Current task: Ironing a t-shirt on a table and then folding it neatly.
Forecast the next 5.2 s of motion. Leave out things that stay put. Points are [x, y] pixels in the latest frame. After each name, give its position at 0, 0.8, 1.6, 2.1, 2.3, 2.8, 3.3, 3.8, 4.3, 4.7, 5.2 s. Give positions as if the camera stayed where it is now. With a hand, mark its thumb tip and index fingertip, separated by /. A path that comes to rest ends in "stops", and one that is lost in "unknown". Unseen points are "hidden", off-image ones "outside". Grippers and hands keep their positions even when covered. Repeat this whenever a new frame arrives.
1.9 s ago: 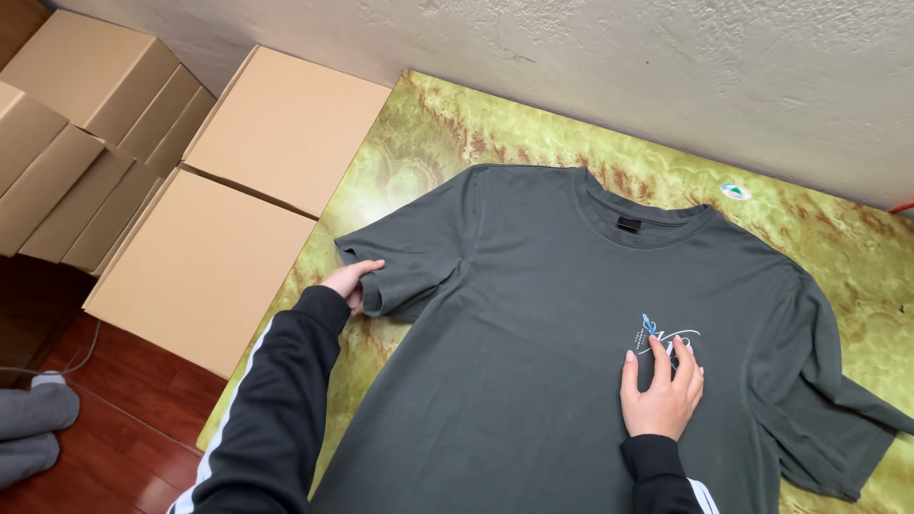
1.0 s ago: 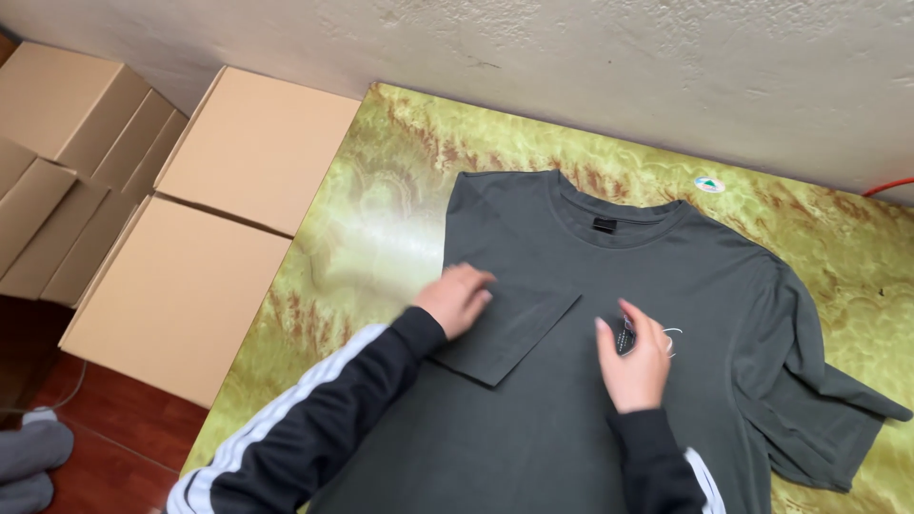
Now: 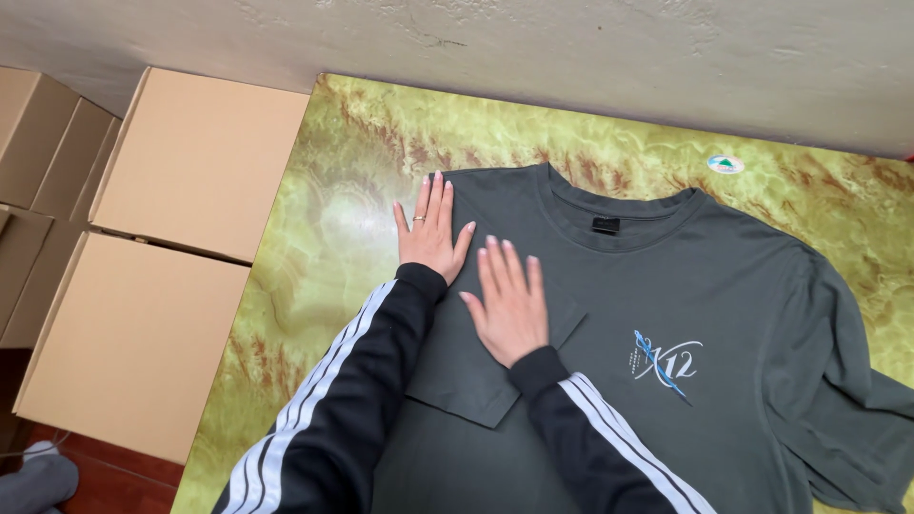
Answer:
dark grey t-shirt: [578, 407] [578, 407] [578, 407] [530, 411] [546, 434] [545, 425] [544, 437] [547, 436] [533, 426] [568, 456] [568, 456]
left hand: [473, 224]/[448, 184] [483, 407]/[454, 357] [401, 496]/[378, 448] [724, 490]/[688, 432] [752, 402]/[725, 392] [650, 368]/[651, 373] [620, 373]/[588, 350] [605, 399]/[581, 366] [749, 463]/[762, 413] [727, 410]/[718, 352] [712, 417]/[679, 348]
right hand: [466, 294]/[482, 251] outside outside [818, 440]/[844, 449] [898, 458]/outside outside/[701, 478] outside/[728, 483] [740, 501]/[731, 457] [754, 271]/[770, 268] [723, 335]/[730, 299] [746, 347]/[777, 293]

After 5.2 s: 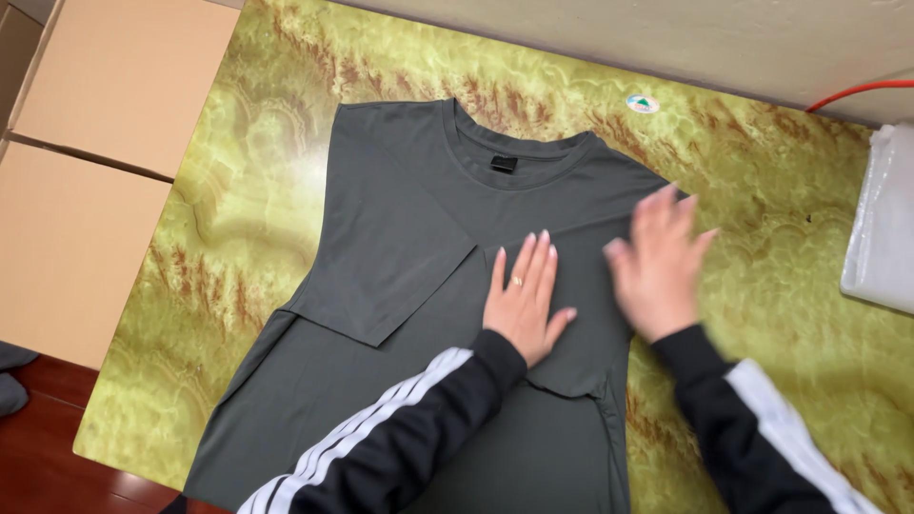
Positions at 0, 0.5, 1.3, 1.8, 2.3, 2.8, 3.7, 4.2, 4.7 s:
dark grey t-shirt: [450, 350] [450, 350] [450, 350] [450, 350] [479, 326] [472, 333] [448, 459] [472, 440] [479, 385]
left hand: [571, 311]/[547, 248] [446, 397]/[428, 345] [265, 451]/[254, 419] [297, 268]/[293, 253] [388, 168]/[376, 169] [351, 128]/[353, 122] [220, 458]/[231, 423] [329, 307]/[334, 318] [349, 227]/[330, 211]
right hand: [612, 250]/[643, 201] [614, 396]/[664, 351] outside [701, 420]/[729, 418] [675, 221]/[696, 229] [723, 206]/[729, 201] outside [657, 443]/[653, 442] [674, 286]/[713, 282]

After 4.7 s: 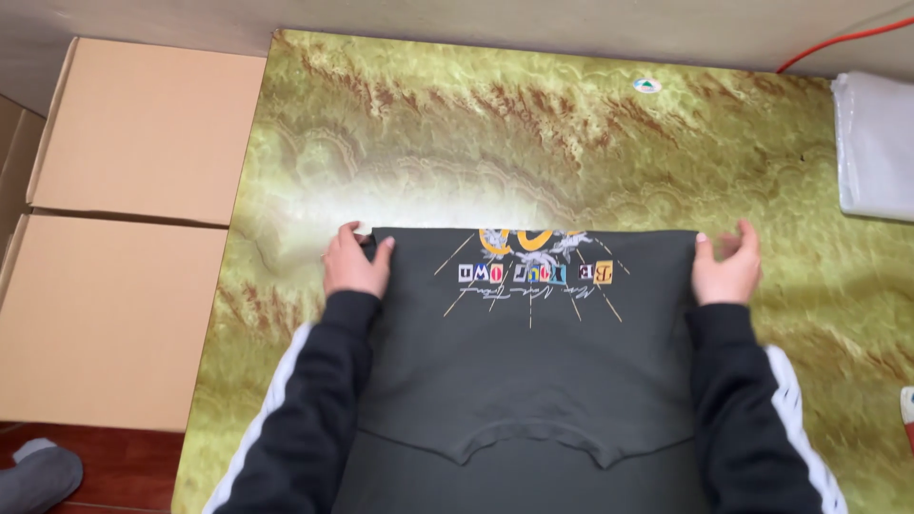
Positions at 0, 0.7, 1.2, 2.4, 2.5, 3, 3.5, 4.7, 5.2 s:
dark grey t-shirt: [531, 371] [526, 382] [526, 382] [532, 375] [533, 371] [533, 317] [529, 345] [525, 358] [525, 358]
left hand: [393, 241]/[370, 230] [420, 256]/[390, 218] [412, 363]/[383, 318] [393, 245]/[376, 236] [394, 242]/[385, 237] [346, 263]/[338, 246] [393, 421]/[386, 393] [485, 364]/[481, 324] [405, 296]/[388, 263]
right hand: [691, 235]/[720, 225] [643, 255]/[673, 223] [672, 356]/[703, 325] [671, 245]/[685, 239] [670, 245]/[676, 242] [765, 264]/[769, 245] [703, 417]/[691, 372] [582, 346]/[602, 314] [643, 306]/[662, 277]

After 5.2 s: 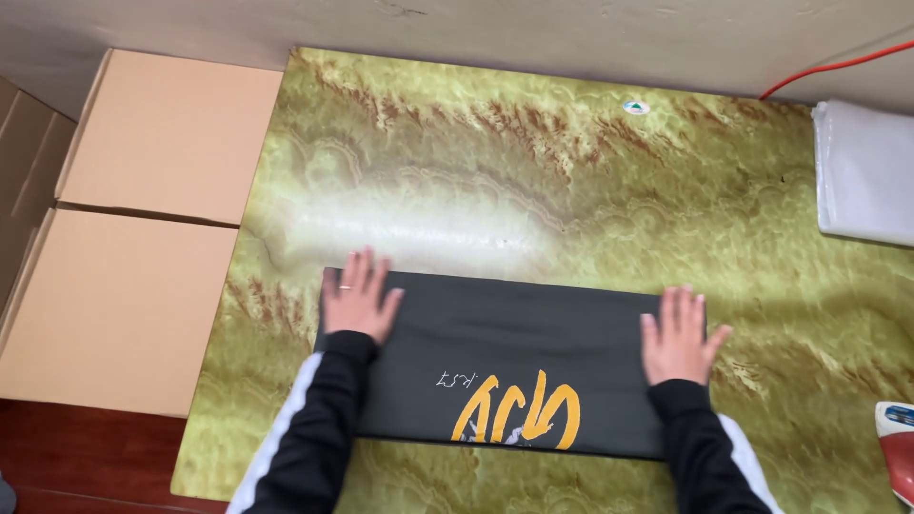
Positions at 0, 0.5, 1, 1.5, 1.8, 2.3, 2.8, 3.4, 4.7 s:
dark grey t-shirt: [511, 360] [511, 360] [516, 357] [542, 320] [543, 341] [561, 414] [578, 388] [595, 386] [491, 390]
left hand: [406, 296]/[391, 262] [515, 404]/[504, 354] [390, 427]/[364, 378] [406, 480]/[418, 441] [410, 486]/[418, 471] [399, 513]/[418, 496] [557, 291]/[544, 288] [546, 335]/[514, 317] [422, 365]/[385, 327]
right hand: [641, 318]/[662, 290] [504, 389]/[517, 348] [653, 409]/[683, 371] [461, 435]/[458, 384] [452, 481]/[431, 439] outside/[580, 499] [665, 371]/[662, 374] [692, 350]/[717, 349] [539, 368]/[569, 323]

